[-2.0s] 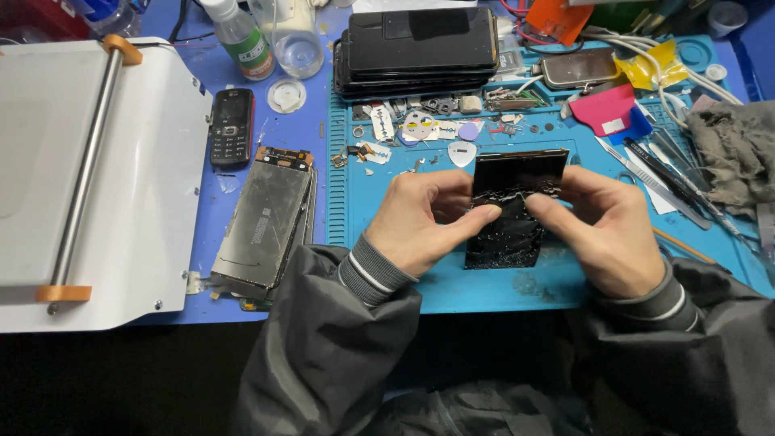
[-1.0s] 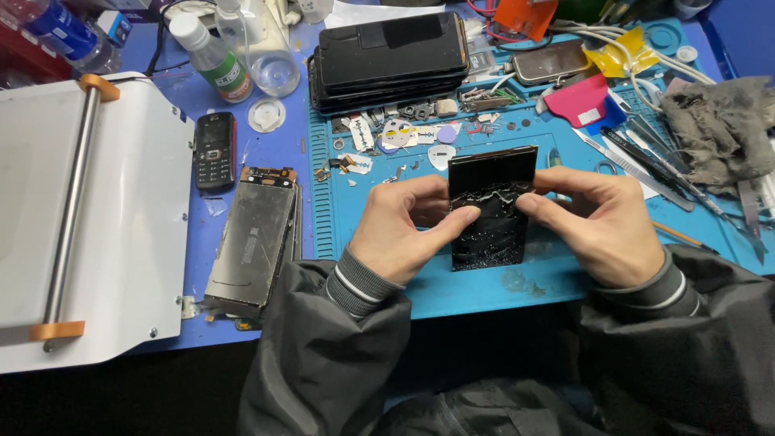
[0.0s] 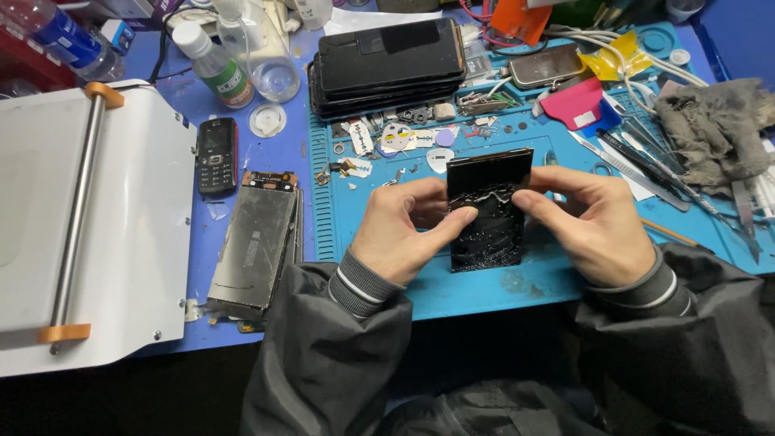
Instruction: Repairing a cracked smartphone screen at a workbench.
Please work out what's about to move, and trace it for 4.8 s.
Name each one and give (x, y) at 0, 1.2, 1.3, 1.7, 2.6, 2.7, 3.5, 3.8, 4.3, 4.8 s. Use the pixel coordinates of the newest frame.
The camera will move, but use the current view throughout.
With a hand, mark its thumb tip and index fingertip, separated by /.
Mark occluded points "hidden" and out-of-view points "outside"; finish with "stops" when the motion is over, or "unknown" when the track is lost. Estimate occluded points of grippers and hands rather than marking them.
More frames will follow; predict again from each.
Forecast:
right hand: (518, 197)/(514, 191) (533, 174)/(527, 194) (522, 177)/(518, 188) (537, 175)/(535, 206) (511, 204)/(510, 191) (518, 201)/(524, 199) (520, 198)/(528, 199) (533, 200)/(521, 189) (519, 209)/(515, 203) (498, 217)/(498, 183)

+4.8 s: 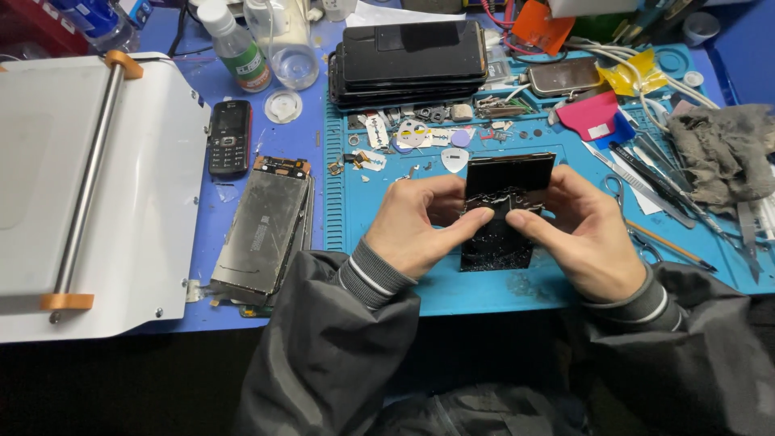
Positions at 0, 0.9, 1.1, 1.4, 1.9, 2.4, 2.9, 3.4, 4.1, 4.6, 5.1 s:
right hand: (511, 217)/(513, 183) (515, 196)/(506, 172) (524, 205)/(512, 172) (513, 195)/(505, 165) (510, 193)/(505, 165) (512, 187)/(510, 177) (521, 199)/(508, 177) (523, 193)/(509, 180) (520, 205)/(511, 182) (519, 208)/(511, 187) (506, 195)/(504, 172)

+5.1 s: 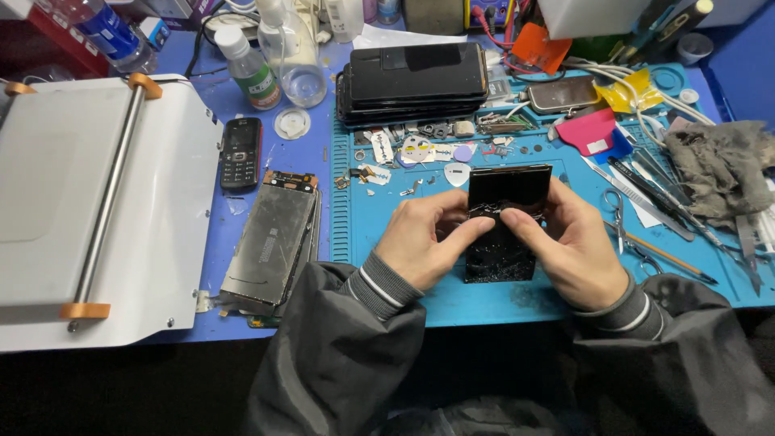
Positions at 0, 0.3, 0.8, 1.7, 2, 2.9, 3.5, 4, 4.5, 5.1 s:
left hand: (491, 219)/(488, 218) (492, 225)/(477, 237) (494, 227)/(470, 240) (493, 227)/(467, 240) (493, 227)/(491, 225) (493, 230)/(471, 246) (492, 229)/(461, 243) (492, 229)/(470, 243) stops
right hand: (505, 209)/(503, 186) (529, 187)/(512, 187) (532, 196)/(515, 184) (516, 221)/(508, 194) (509, 213)/(503, 196) (515, 199)/(508, 192) (511, 210)/(505, 198) (519, 206)/(511, 207) (528, 210)/(518, 197) (548, 196)/(552, 228)

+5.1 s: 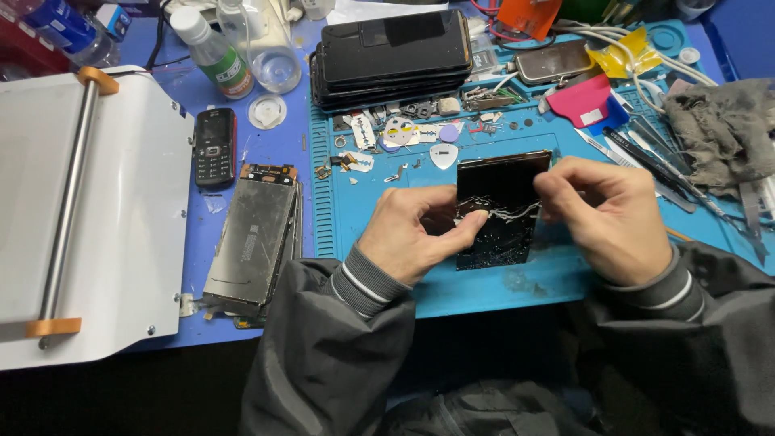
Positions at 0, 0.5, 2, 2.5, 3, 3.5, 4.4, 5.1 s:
right hand: (539, 176)/(546, 210) (537, 205)/(532, 188) (529, 208)/(524, 224) (533, 212)/(533, 204) (523, 203)/(533, 214) (520, 198)/(541, 223) (508, 218)/(502, 210) (519, 199)/(498, 174)

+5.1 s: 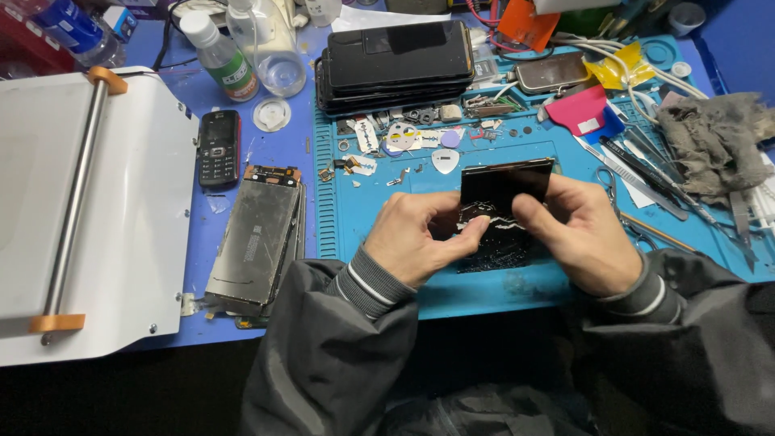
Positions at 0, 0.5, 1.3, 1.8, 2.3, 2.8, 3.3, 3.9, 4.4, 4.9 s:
left hand: (484, 222)/(460, 236) (483, 221)/(456, 236) (481, 219)/(460, 233) (480, 222)/(456, 237) (483, 221)/(455, 239) (521, 202)/(481, 195) (504, 205)/(497, 202) (504, 202)/(493, 204) (495, 203)/(490, 198) (502, 203)/(470, 215)
right hand: (518, 203)/(497, 179) (505, 234)/(492, 187) (498, 208)/(494, 191) (503, 204)/(496, 188) (517, 199)/(503, 203) (502, 212)/(493, 206) (504, 212)/(497, 207) (510, 218)/(504, 215) (504, 213)/(500, 208) (505, 215)/(501, 208)

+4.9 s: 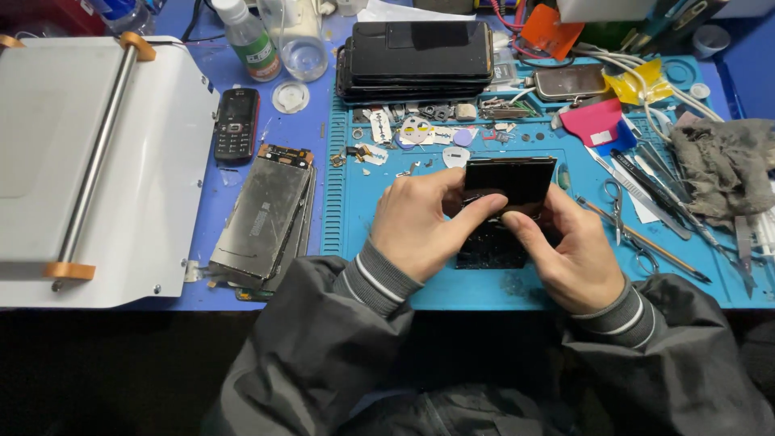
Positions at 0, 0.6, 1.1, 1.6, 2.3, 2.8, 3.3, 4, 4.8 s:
left hand: (503, 197)/(471, 206) (494, 191)/(462, 205) (506, 191)/(470, 205) (510, 199)/(464, 199) (491, 192)/(462, 207) (503, 193)/(466, 207) (504, 191)/(471, 186) (489, 187)/(463, 211) (476, 205)/(479, 186)

